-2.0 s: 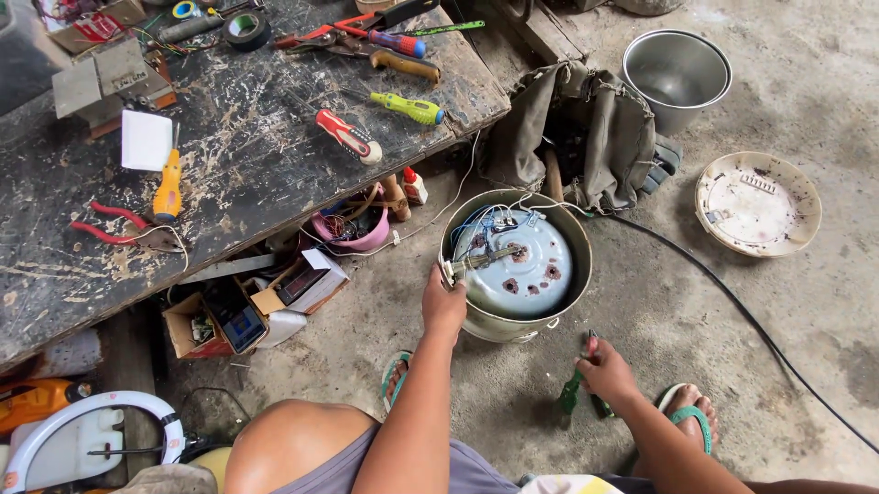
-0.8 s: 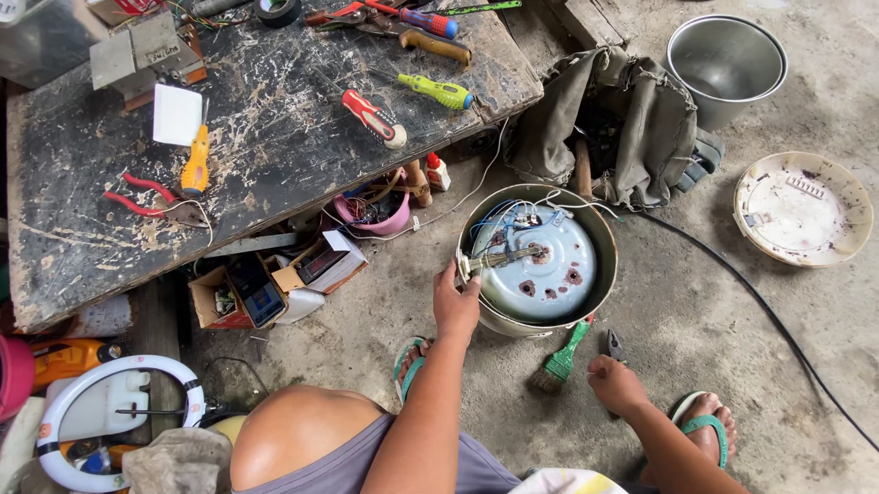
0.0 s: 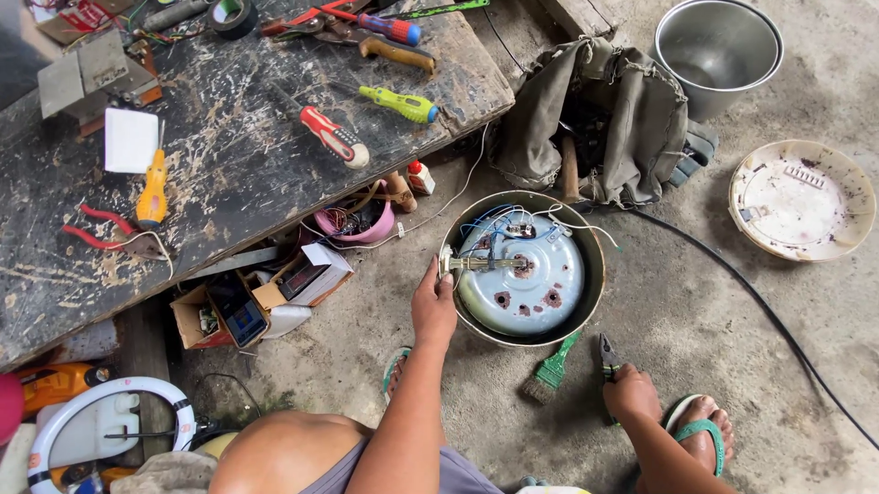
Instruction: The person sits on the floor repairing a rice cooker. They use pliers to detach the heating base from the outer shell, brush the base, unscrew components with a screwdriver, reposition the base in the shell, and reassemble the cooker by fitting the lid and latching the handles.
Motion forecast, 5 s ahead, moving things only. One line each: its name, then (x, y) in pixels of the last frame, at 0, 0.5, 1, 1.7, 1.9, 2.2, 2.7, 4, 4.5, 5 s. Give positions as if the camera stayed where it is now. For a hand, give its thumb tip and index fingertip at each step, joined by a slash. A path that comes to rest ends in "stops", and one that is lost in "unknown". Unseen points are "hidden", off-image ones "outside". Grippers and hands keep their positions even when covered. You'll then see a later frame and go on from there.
rice cooker with hinged lid: (522, 268) (524, 271) (527, 271) (523, 276) (525, 280) (529, 291) (516, 292) (517, 296) (532, 326) (536, 312)
red and white screwdriver: (331, 134) (331, 134) (331, 134) (331, 134) (331, 134) (331, 134) (331, 134) (673, 273) (627, 304) (603, 319)
left hand: (449, 276)/(435, 254) (448, 273)/(437, 251) (448, 271)/(438, 247) (444, 259)/(442, 236) (450, 244)/(451, 222) (465, 241)/(468, 218) (464, 239)/(470, 216) (466, 251)/(472, 227) (457, 319)/(448, 292) (477, 288)/(471, 265)
right hand: (609, 384)/(618, 377) (609, 389)/(620, 381) (606, 390)/(617, 379) (558, 389)/(555, 357) (560, 388)/(553, 365) (584, 350)/(584, 345) (572, 113)/(570, 98) (677, 279)/(681, 248) (639, 325)/(640, 292) (612, 343)/(608, 309)

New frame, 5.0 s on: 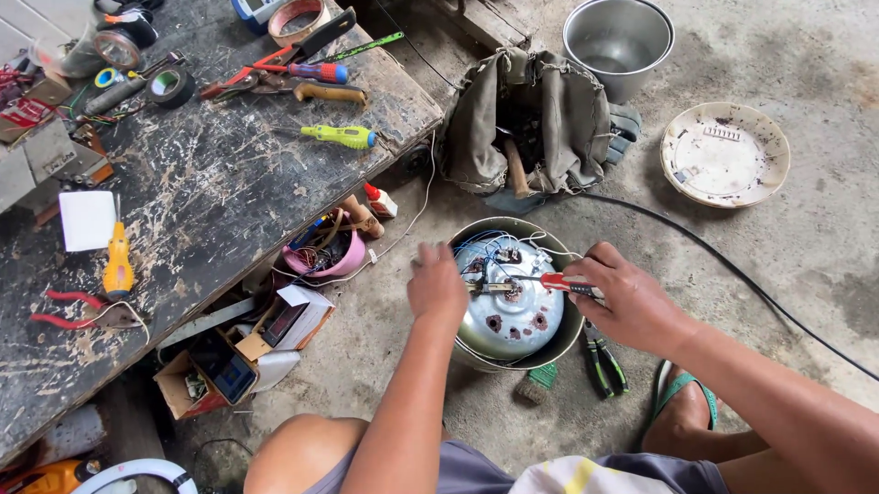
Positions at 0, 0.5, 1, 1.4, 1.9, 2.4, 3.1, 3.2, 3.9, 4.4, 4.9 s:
rice cooker with hinged lid: (511, 294) (506, 290) (523, 300) (523, 297) (519, 298) (515, 296) (514, 294) (513, 292) (513, 298) (524, 302) (526, 304)
red and white screwdriver: (564, 283) (605, 257) (595, 285) (601, 255) (592, 241) (577, 263) (585, 244) (586, 242) (580, 241) (565, 245) (566, 236)
left hand: (452, 285)/(443, 265) (505, 272)/(491, 263) (467, 241)/(459, 248) (490, 256)/(459, 235) (489, 264)/(453, 243) (479, 261)/(450, 244) (480, 260)/(451, 244) (480, 260)/(452, 244) (478, 261)/(448, 243) (482, 278)/(454, 246) (482, 276)/(450, 239)
right hand: (577, 302)/(566, 272) (616, 276)/(611, 248) (608, 296)/(600, 269) (612, 265)/(614, 234) (599, 247)/(602, 219) (586, 276)/(581, 249) (582, 244)/(596, 225) (580, 231)/(606, 226) (585, 242)/(595, 232) (573, 246)/(576, 232) (573, 237)/(567, 224)

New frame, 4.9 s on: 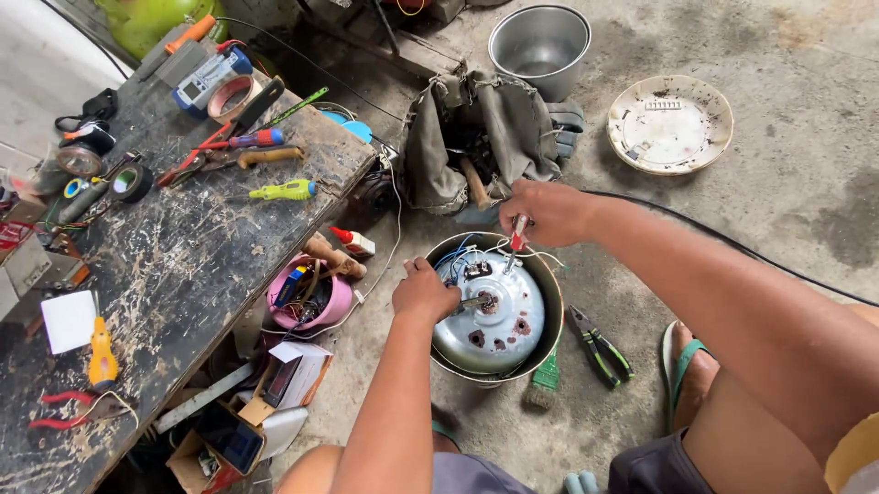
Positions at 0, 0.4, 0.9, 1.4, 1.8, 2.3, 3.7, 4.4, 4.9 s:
left hand: (451, 290)/(415, 262) (447, 293)/(415, 262) (450, 293)/(415, 262) (450, 293)/(417, 263) (450, 287)/(421, 262) (487, 261)/(482, 247) (494, 278)/(494, 272) (491, 274)/(498, 269) (486, 278)/(505, 257)
right hand: (520, 236)/(514, 225) (529, 240)/(531, 228) (520, 235)/(522, 221) (524, 234)/(532, 222) (525, 231)/(534, 214) (523, 233)/(524, 223) (509, 238)/(514, 220) (513, 240)/(514, 224) (523, 238)/(526, 227)

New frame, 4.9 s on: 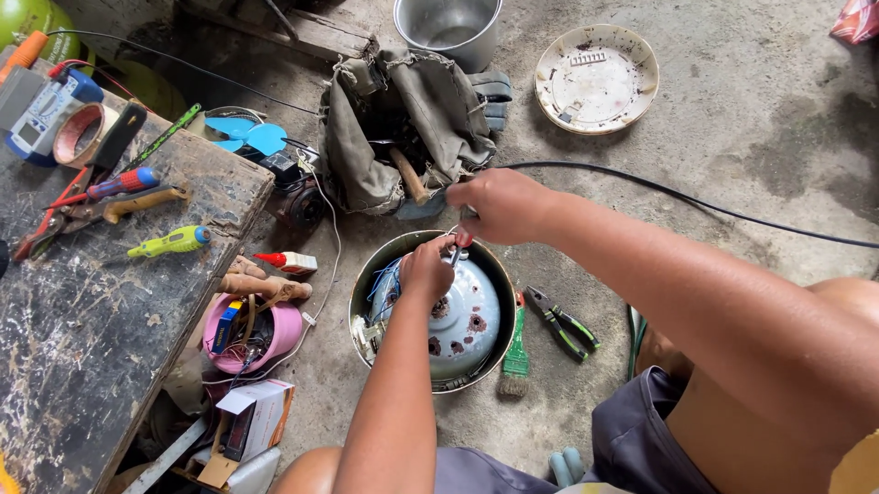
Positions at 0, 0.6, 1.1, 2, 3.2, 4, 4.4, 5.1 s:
red and white screwdriver: (463, 236) (461, 240) (464, 229) (463, 236) (458, 229) (450, 237) (507, 186) (580, 253)
left hand: (441, 266)/(457, 239) (443, 265)/(461, 241) (447, 265)/(460, 246) (454, 263)/(454, 258) (444, 264)/(458, 248) (450, 259)/(456, 253) (460, 251)/(455, 251) (450, 256)/(443, 255)
right hand: (466, 224)/(467, 210) (460, 234)/(460, 216) (464, 227)/(458, 210) (457, 224)/(458, 207) (485, 228)/(454, 228) (470, 231)/(447, 230) (526, 188)/(503, 181) (589, 247)/(576, 240)

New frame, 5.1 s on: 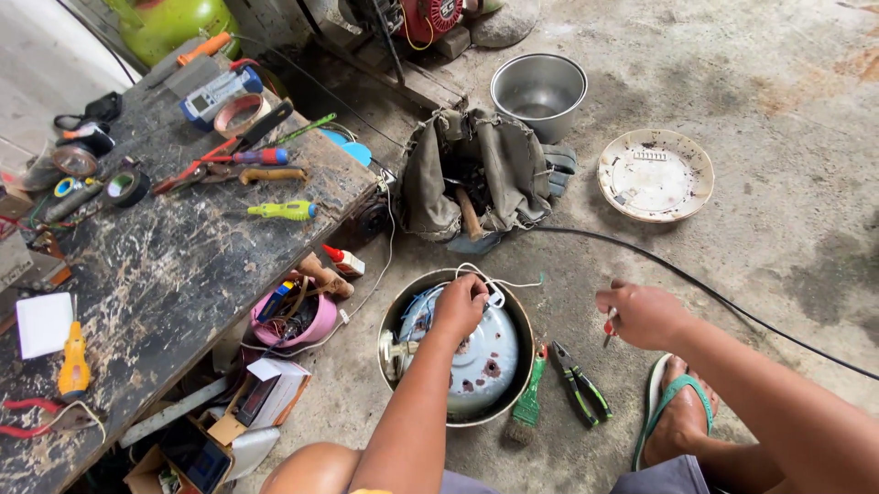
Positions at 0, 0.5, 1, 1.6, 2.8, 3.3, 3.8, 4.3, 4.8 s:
rice cooker with hinged lid: (456, 347) (456, 347) (474, 339) (478, 336) (479, 342) (470, 334) (470, 334) (473, 319) (486, 332)
red and white screwdriver: (610, 324) (575, 330) hidden hidden hidden hidden hidden hidden hidden
left hand: (488, 299)/(482, 297) (514, 296)/(506, 297) (451, 317)/(442, 313) (423, 348)/(420, 342) (454, 322)/(447, 318) (263, 241)/(258, 240) (181, 261)/(169, 256) (348, 319)/(338, 300) (431, 406)/(406, 362)
right hand: (619, 320)/(608, 312) (574, 318)/(569, 293) (518, 316)/(506, 305) (518, 269)/(510, 258) (556, 288)/(541, 274) (531, 317)/(519, 308) (559, 328)/(550, 308) (538, 325)/(545, 300) (540, 304)/(537, 272)

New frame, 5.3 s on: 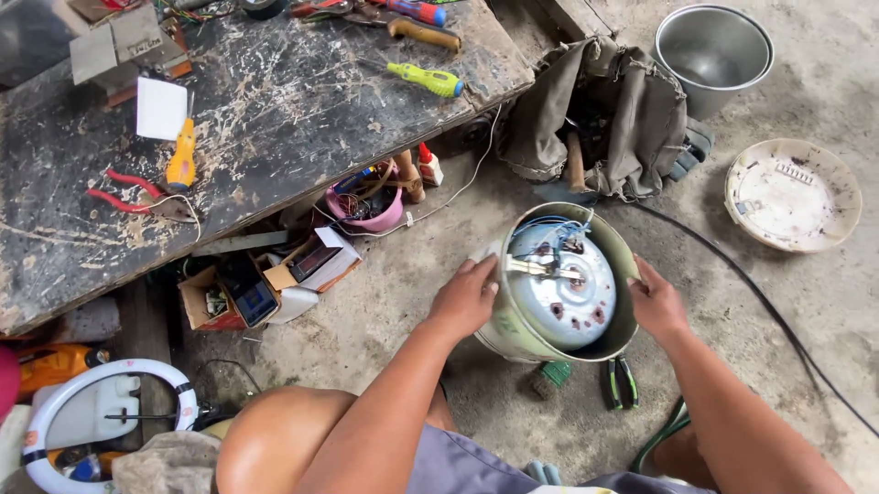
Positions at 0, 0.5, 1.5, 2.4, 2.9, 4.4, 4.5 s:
rice cooker with hinged lid: (559, 284) (554, 293) (561, 288) (556, 291) (556, 295) (610, 292) (615, 295)
left hand: (497, 289)/(488, 259) (525, 295)/(544, 251) (487, 297)/(481, 286) (480, 302)/(481, 288) (479, 306)/(481, 289) (450, 285)/(439, 263) (451, 288)/(441, 264)
right hand: (628, 283)/(635, 258) (583, 287)/(597, 282) (559, 306)/(561, 305) (534, 320)/(530, 302) (513, 305)/(505, 292) (694, 252)/(692, 256) (703, 252)/(702, 256)

